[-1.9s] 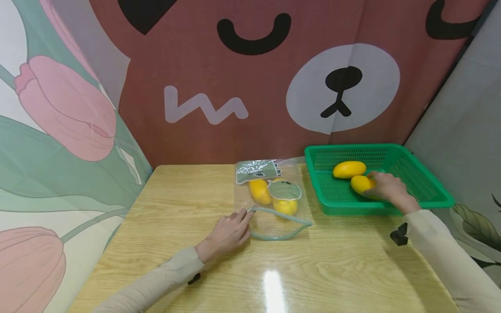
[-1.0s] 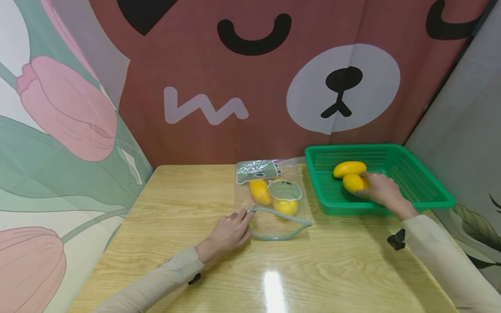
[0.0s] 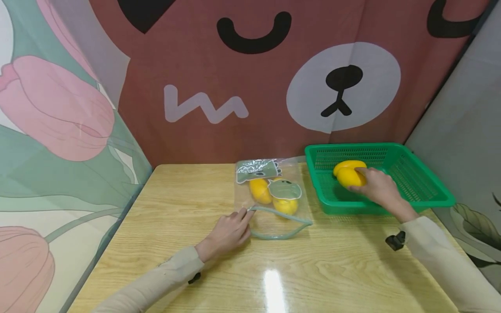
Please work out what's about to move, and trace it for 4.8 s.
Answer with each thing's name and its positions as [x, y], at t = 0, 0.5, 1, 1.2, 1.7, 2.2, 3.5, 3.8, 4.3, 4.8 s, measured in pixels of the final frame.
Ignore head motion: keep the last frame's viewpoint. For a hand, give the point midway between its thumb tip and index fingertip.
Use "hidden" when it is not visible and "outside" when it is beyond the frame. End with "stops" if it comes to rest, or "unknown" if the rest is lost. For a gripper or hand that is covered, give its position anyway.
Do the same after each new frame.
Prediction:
yellow mango: [352, 178] [349, 177] [345, 176] [344, 177] [340, 179] [334, 183] [320, 195] [317, 199] [312, 207] [305, 215]
right hand: [355, 179] [353, 177] [348, 178] [347, 178] [344, 181] [339, 185] [323, 199] [320, 203] [314, 210] [307, 218]

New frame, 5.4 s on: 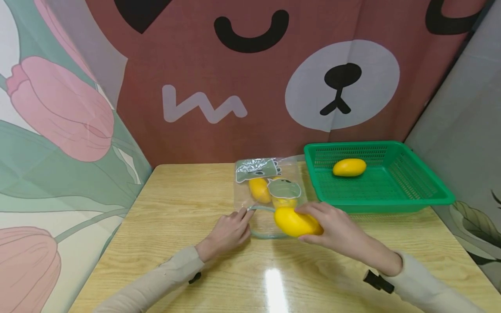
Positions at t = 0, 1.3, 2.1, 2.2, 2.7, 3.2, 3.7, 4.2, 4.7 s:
yellow mango: [297, 223] [287, 233] [283, 231] [283, 231] [282, 231] [276, 229] [271, 223] [266, 216] [263, 215]
right hand: [301, 226] [290, 237] [284, 237] [284, 237] [284, 237] [283, 237] [277, 233] [273, 224] [274, 226]

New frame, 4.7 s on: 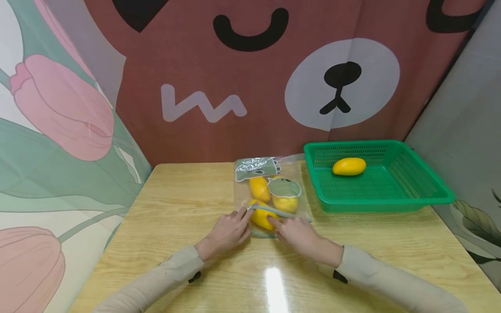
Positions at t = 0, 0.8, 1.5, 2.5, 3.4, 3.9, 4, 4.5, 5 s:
yellow mango: [263, 215] [253, 206] stops
right hand: [274, 226] [265, 220] [263, 219] [265, 229] [269, 231] [270, 229] [270, 229] [272, 225] [276, 219]

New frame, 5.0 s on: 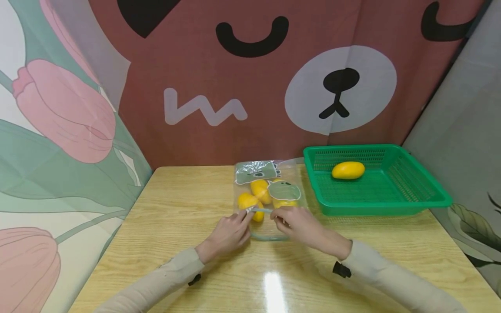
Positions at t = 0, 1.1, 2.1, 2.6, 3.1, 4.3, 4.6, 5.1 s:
right hand: [276, 221] [289, 209] [296, 203] [302, 198] [308, 192] [326, 174] [332, 173] [341, 172]

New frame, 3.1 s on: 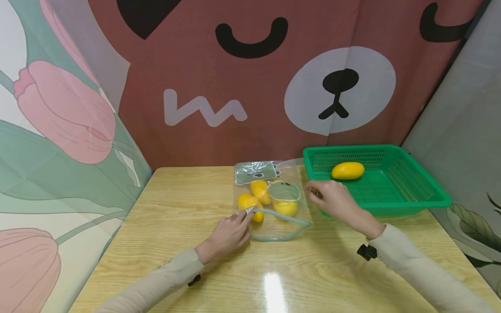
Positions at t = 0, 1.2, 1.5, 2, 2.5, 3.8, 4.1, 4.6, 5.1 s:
right hand: [308, 192] [326, 174] [332, 173] [341, 172] [344, 172] [347, 172] stops

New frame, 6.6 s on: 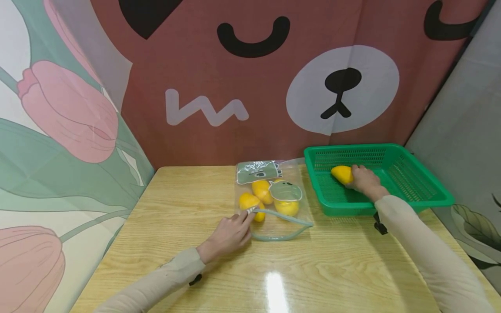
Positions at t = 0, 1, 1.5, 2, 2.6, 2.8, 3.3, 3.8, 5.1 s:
yellow mango: [344, 176] [343, 173] [343, 170] [342, 169] [343, 168] stops
right hand: [353, 177] [351, 177] [350, 174] [350, 172] [350, 170] [350, 170] [350, 168] [352, 168] [348, 165]

